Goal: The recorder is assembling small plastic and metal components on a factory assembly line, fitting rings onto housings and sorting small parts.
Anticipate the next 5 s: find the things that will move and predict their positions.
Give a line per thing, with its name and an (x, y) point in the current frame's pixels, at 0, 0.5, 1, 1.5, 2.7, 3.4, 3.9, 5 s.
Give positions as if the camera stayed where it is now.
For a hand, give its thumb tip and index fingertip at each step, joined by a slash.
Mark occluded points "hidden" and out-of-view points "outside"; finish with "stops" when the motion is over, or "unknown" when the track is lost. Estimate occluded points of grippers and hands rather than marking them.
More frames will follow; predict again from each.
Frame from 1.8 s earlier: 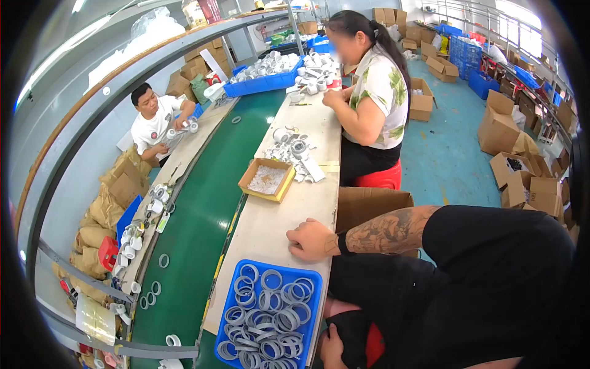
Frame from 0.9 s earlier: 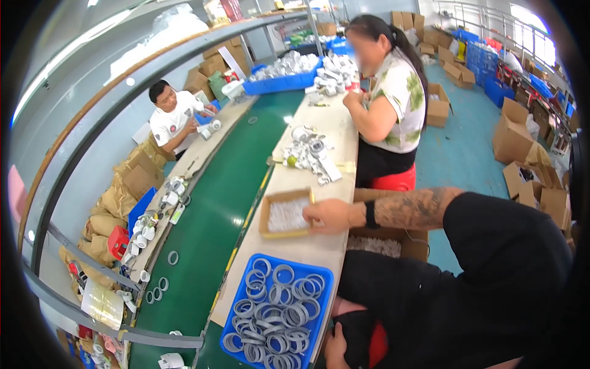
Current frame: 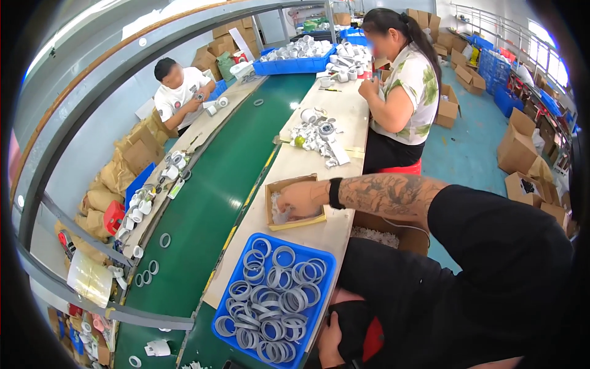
right hand: (297, 222)/(282, 213) (306, 215)/(289, 210) (304, 214)/(285, 206) (297, 217)/(284, 212) (289, 212)/(283, 209) (306, 222)/(289, 217) (298, 217)/(289, 215) (294, 226)/(282, 221)

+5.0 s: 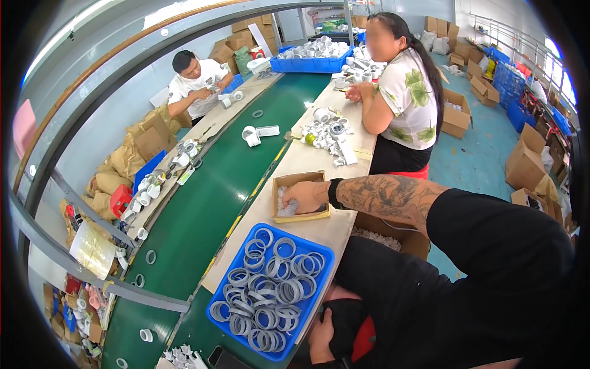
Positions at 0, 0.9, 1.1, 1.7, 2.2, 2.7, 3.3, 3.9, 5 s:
white handheld fan housing: (258, 134) (258, 134) (258, 134) (258, 134) (258, 134) (258, 134) (258, 134) (213, 162) outside
handful of small translucent plastic parts: (289, 205) (298, 188) (296, 193) (298, 198) stops
left hand: (331, 310)/(325, 312) (332, 310)/(327, 313) (331, 309)/(325, 312) (332, 311)/(326, 311) (331, 311)/(327, 313) (331, 310)/(328, 313) (332, 308)/(320, 304) (330, 302)/(322, 296) (261, 350)/(210, 332)
right hand: (301, 216)/(289, 209) (287, 182)/(285, 188) (284, 184)/(284, 192) (287, 226)/(287, 211) (283, 226)/(292, 219) (280, 186)/(291, 197) (283, 197)/(290, 199) (244, 160)/(234, 155) (260, 343)/(244, 319)

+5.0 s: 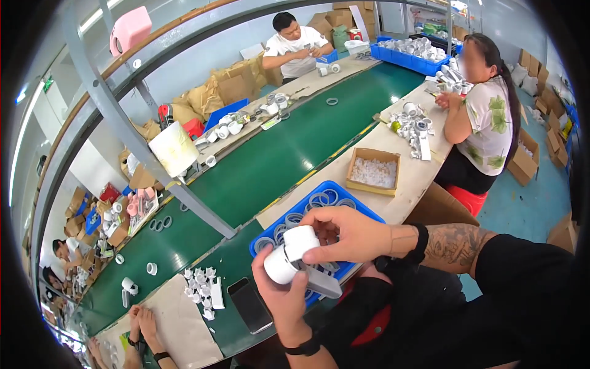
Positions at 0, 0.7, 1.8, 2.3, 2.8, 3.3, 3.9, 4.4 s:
white handheld fan housing: (293, 268) (288, 280) (278, 263) (253, 269) (260, 268) (272, 261) (283, 282) (260, 278)
round white fan cap: (301, 243) (310, 285) (284, 295) (268, 302) (270, 284) (276, 271) (282, 256) (232, 194)
left hand: (305, 275)/(261, 249) (321, 290)/(270, 277) (314, 284)/(290, 273) (293, 285)/(278, 281) (295, 282)/(275, 277) (305, 281)/(287, 276) (314, 286)/(289, 278) (291, 286)/(265, 279)
right hand: (310, 264)/(302, 242) (327, 300)/(310, 270) (273, 309)/(270, 287) (252, 315)/(256, 291) (261, 292)/(267, 275) (271, 298)/(271, 287) (282, 252)/(285, 249) (247, 233)/(242, 225)

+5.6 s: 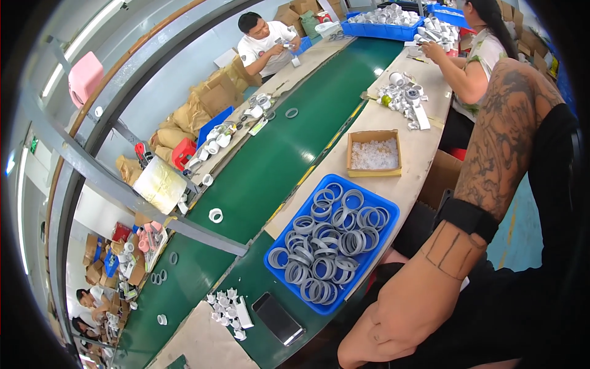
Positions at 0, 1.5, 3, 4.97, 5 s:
tiny plastic and metal component: hidden (435, 205) hidden (365, 276) (363, 278)
left hand: (328, 234)/(365, 210) (391, 323)/(390, 308) (368, 274)/(365, 264) (365, 287)/(365, 286) (363, 289)/(363, 289)
right hand: (378, 333)/(369, 322) (436, 213)/(436, 202) (304, 215)/(305, 211) (376, 286)/(375, 282) (374, 288)/(374, 285)

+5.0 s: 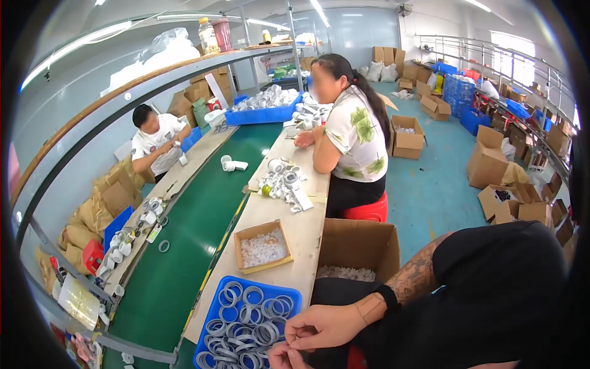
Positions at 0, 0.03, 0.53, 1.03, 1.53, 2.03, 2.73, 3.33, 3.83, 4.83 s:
tiny plastic and metal component: (287, 343) (286, 345) (279, 347) (280, 343) (282, 343) (277, 342) (270, 346) (264, 349) (266, 347) (271, 348)
left hand: (291, 351)/(292, 351) (291, 354)/(292, 353) (283, 354)/(287, 355) (282, 350)/(290, 352) (286, 348)/(287, 350) (277, 346)/(280, 346) (268, 353)/(271, 353) (263, 353)/(265, 350) (267, 350)/(267, 348) (276, 352)/(273, 351)
right hand: (297, 348)/(298, 346) (296, 350)/(298, 348) (286, 348)/(291, 350) (289, 346)/(294, 351) (290, 345)/(294, 343) (291, 341)/(287, 337) (292, 311)/(290, 307) (278, 348)/(281, 344) (274, 346)/(277, 342) (281, 350)/(284, 344)

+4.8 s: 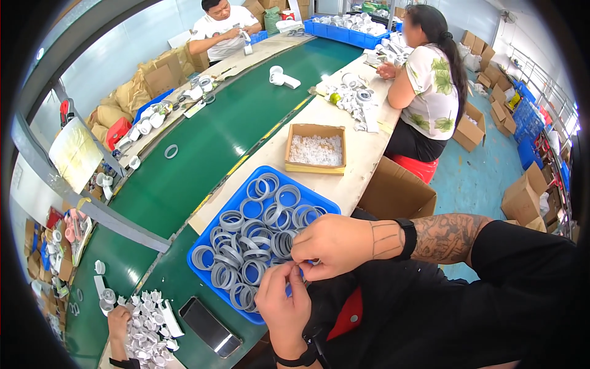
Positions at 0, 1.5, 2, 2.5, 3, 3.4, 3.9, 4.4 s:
tiny plastic and metal component: (296, 264) (338, 257) hidden hidden hidden hidden hidden hidden
left hand: (298, 271)/(295, 268) (347, 263)/(346, 263) (343, 261)/(348, 268) (348, 267)/(353, 276) (355, 269)/(359, 268) (343, 268)/(358, 255) (350, 266)/(353, 259) (353, 273)/(347, 266)
right hand: (309, 269)/(315, 263) (350, 263)/(350, 257) (360, 265)/(360, 259) (367, 271)/(371, 265) (364, 263)/(365, 260) (362, 255)/(364, 251) (365, 244)/(368, 239) (397, 211)/(400, 210)

